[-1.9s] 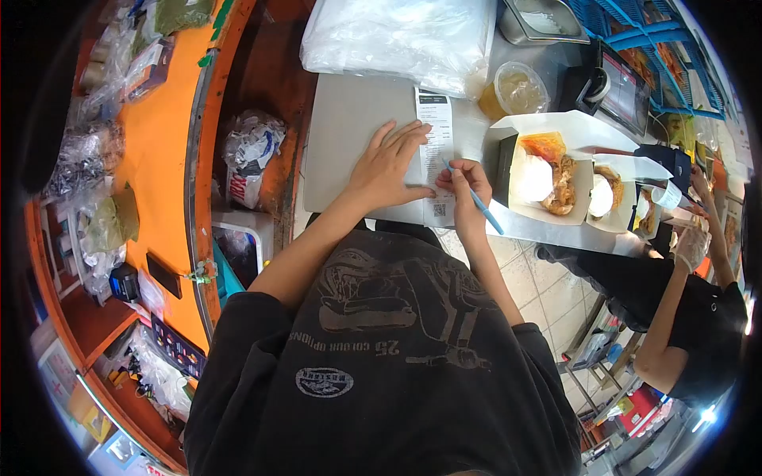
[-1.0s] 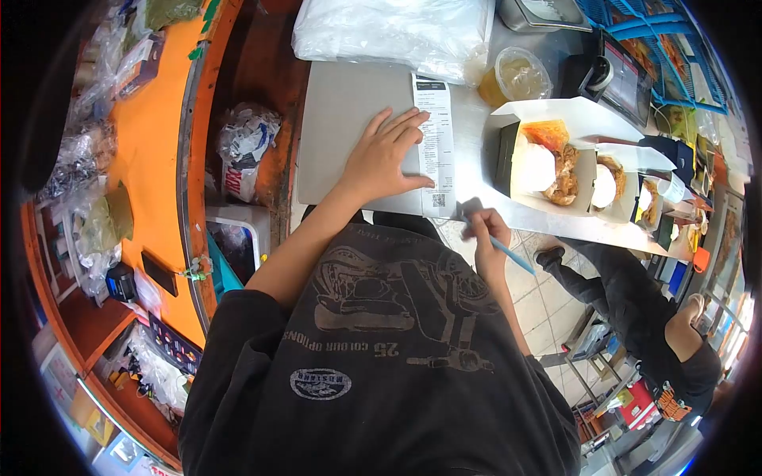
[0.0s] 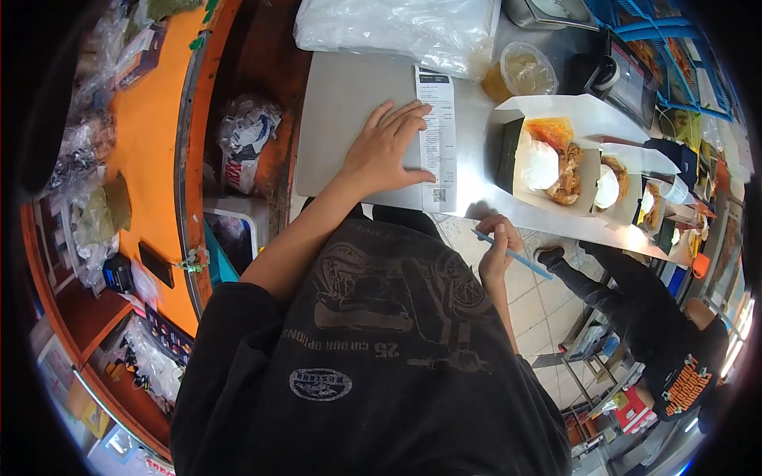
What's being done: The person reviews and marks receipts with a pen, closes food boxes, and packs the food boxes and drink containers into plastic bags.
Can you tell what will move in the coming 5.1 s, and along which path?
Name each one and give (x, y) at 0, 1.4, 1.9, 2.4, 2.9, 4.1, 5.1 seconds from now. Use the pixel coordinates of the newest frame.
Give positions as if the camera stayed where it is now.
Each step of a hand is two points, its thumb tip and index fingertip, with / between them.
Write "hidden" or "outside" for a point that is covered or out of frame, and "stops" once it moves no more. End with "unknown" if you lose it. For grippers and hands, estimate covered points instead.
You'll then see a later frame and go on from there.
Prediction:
blue pen: (513, 255) (519, 250) (515, 249) (517, 248) (516, 247) (519, 247) (565, 125)
long printed receipt: (438, 140) (439, 142) (451, 150) stops
left hand: (429, 174)/(424, 129) (432, 176)/(430, 130) (442, 189)/(441, 140) (434, 159)/(437, 140) (433, 162)/(439, 141) stops
right hand: (502, 224)/(485, 232) (507, 221)/(488, 225) (504, 220)/(486, 224) (507, 219)/(487, 222) (507, 219)/(486, 222) (508, 217)/(487, 221) (576, 148)/(579, 137)

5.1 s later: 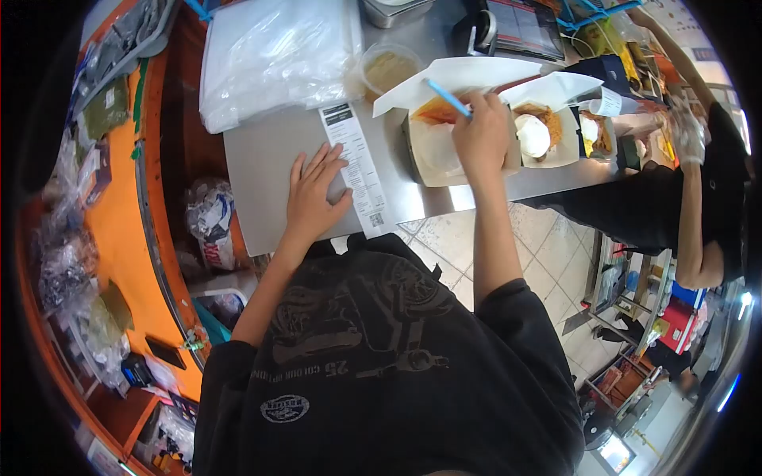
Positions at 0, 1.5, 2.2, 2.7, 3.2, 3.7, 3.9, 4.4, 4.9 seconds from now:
blue pen: (449, 99) (520, 119) (408, 212) (407, 192) (393, 202) (400, 206) (398, 210) (402, 215) (363, 191)
long printed receipt: (358, 170) (344, 172) (343, 172) (341, 171) (340, 171) (340, 173) (341, 172) (342, 172) (361, 170)
orange sauce packet: (438, 112) (552, 132) stops
brown sauce packet: hidden (515, 132) (461, 119) stops
left hand: (347, 191)/(344, 168) (344, 190)/(336, 150) (355, 202)/(347, 157) unknown
right hand: (470, 114)/(468, 102) (529, 126)/(527, 116) (376, 184)/(372, 191) (368, 177)/(375, 181) (363, 183)/(373, 188) (370, 192)/(376, 193) (370, 191)/(379, 196) (372, 198)/(381, 203) (434, 181)/(437, 170)

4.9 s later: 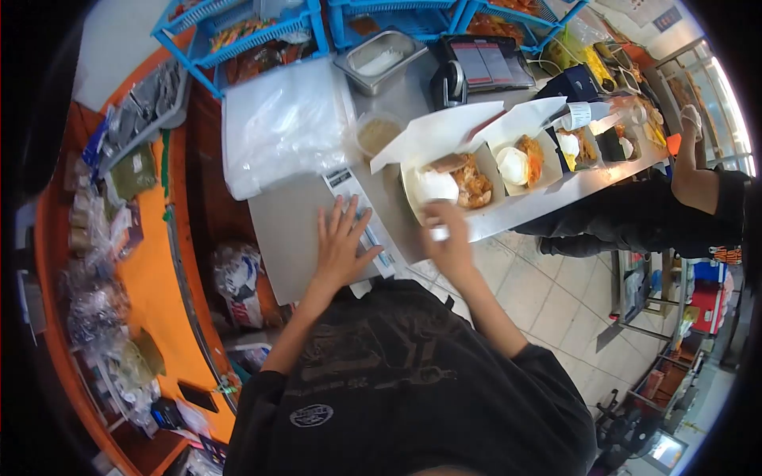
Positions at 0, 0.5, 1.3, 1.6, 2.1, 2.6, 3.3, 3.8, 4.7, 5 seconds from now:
long printed receipt: (364, 221) (340, 188) stops
red cardboard food box: (449, 184) (398, 220) (383, 230) (382, 232) (384, 241) (384, 240) (386, 226) (385, 227) (386, 221) (381, 221)
left hand: (379, 244)/(368, 212) (359, 253)/(348, 263) (331, 180)/(336, 179) (343, 228)/(337, 211) (339, 249)/(324, 254) (342, 275)/(348, 253) (386, 263)/(382, 260) (384, 263)/(382, 259) (397, 257)/(399, 244) (400, 255)/(394, 250)
right hand: (425, 222)/(426, 212) (450, 239)/(454, 231) (436, 169)/(428, 165) (432, 211)/(424, 193) (426, 230)/(445, 213) (432, 266)/(430, 227) (433, 133)/(447, 119) (463, 119)/(459, 124) (412, 253)/(451, 214) (404, 254)/(443, 215)

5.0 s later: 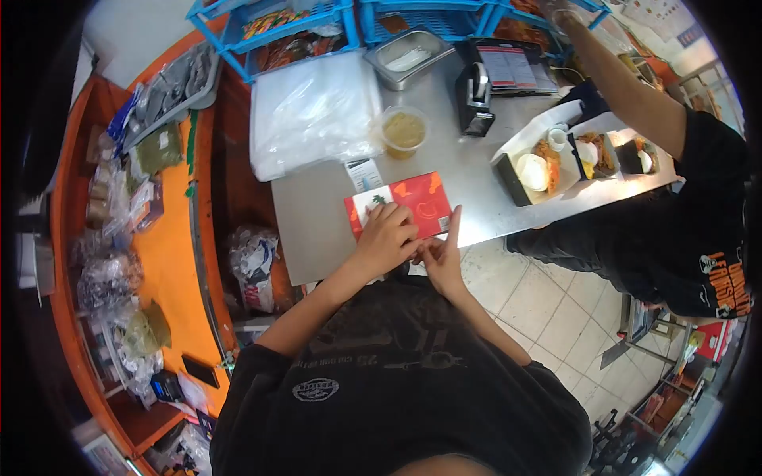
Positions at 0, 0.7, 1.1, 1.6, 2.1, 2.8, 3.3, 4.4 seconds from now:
red cardboard food box: (399, 209) (305, 220) (321, 212) stops
red cardboard food box: (537, 164) (527, 162) (504, 153) (507, 154) (469, 209) (465, 211) (462, 219) (447, 201)
small clear plastic cup: (557, 139) (557, 139) (526, 138) (615, 146) stops
left hand: (415, 244)/(409, 238) (324, 256)/(310, 178) (367, 236)/(353, 172) (468, 204)/(478, 171) (431, 178)/(432, 149) (458, 167)/(460, 162) (429, 219)/(404, 201) (452, 238)/(452, 227)
right hand: (419, 245)/(459, 210) (568, 180)/(570, 174) (533, 148)/(543, 142) (560, 149)/(564, 152) (550, 181)/(561, 175) (526, 185)/(524, 178) (496, 231)/(519, 219) (485, 204)/(490, 187)

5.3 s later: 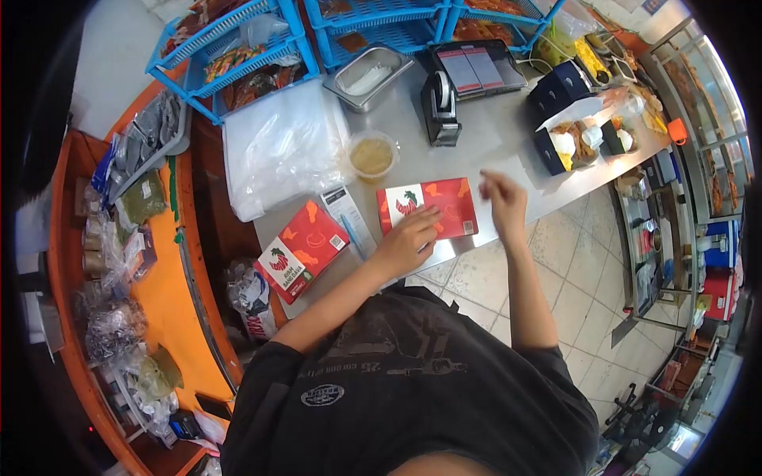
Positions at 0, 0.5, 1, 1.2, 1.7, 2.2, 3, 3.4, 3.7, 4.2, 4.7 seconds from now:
long printed receipt: (349, 224) (349, 224) (349, 224) (349, 224) (349, 224) (349, 224) (359, 221) (330, 221) (335, 226) (350, 221) (361, 235)
red cardboard food box: (427, 211) (428, 212) (424, 215) (424, 214) (426, 213) (403, 242) (269, 261) stops
left hand: (433, 242)/(436, 233) (430, 243)/(439, 221) (431, 248)/(445, 190) (433, 243)/(446, 190) (442, 241)/(449, 192) (425, 268)/(440, 203) (340, 275)/(310, 232) (330, 212)/(332, 201) (342, 232)/(338, 215) (352, 216)/(348, 198) (363, 231)/(361, 216)
right hand: (488, 182)/(480, 174) (442, 245)/(467, 213) (463, 248)/(459, 234) (443, 250)/(441, 236) (442, 249)/(441, 245) (496, 242)/(498, 233) (375, 212)/(375, 209) (450, 131)/(451, 126) (450, 115)/(446, 120) (410, 170)/(405, 166) (444, 115)/(446, 118)

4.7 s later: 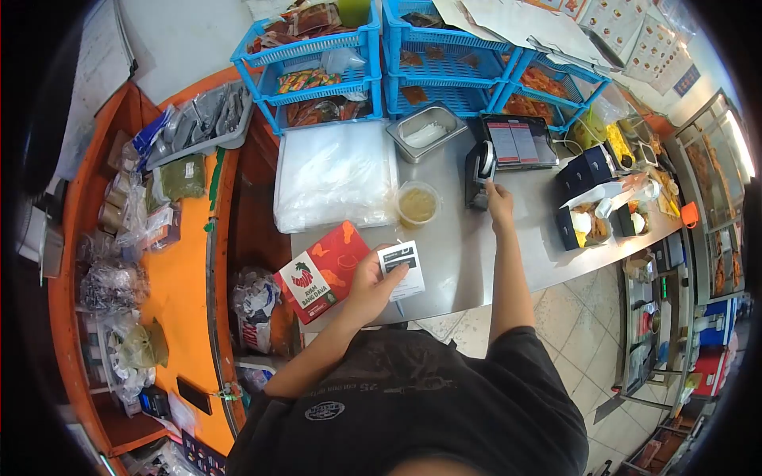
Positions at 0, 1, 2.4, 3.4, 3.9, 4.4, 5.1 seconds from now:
long printed receipt: (401, 270) (355, 286) (299, 264) (295, 272) (312, 271) (313, 258) (336, 255)
red cardboard food box: (325, 270) (325, 270) (317, 272) (323, 268) (315, 278) (318, 263) (337, 260)
left hand: (406, 266)/(406, 254) (293, 263)/(291, 264) (350, 287)/(360, 240) (361, 283)/(361, 227) (262, 267)/(235, 257) (297, 288)/(292, 262) (254, 259)/(257, 254)
right hand: (484, 181)/(485, 184) (388, 299)/(369, 248) (387, 230)/(385, 224) (388, 298)/(391, 306) (328, 199)/(334, 200) (328, 238)/(345, 228) (276, 87)/(286, 71)

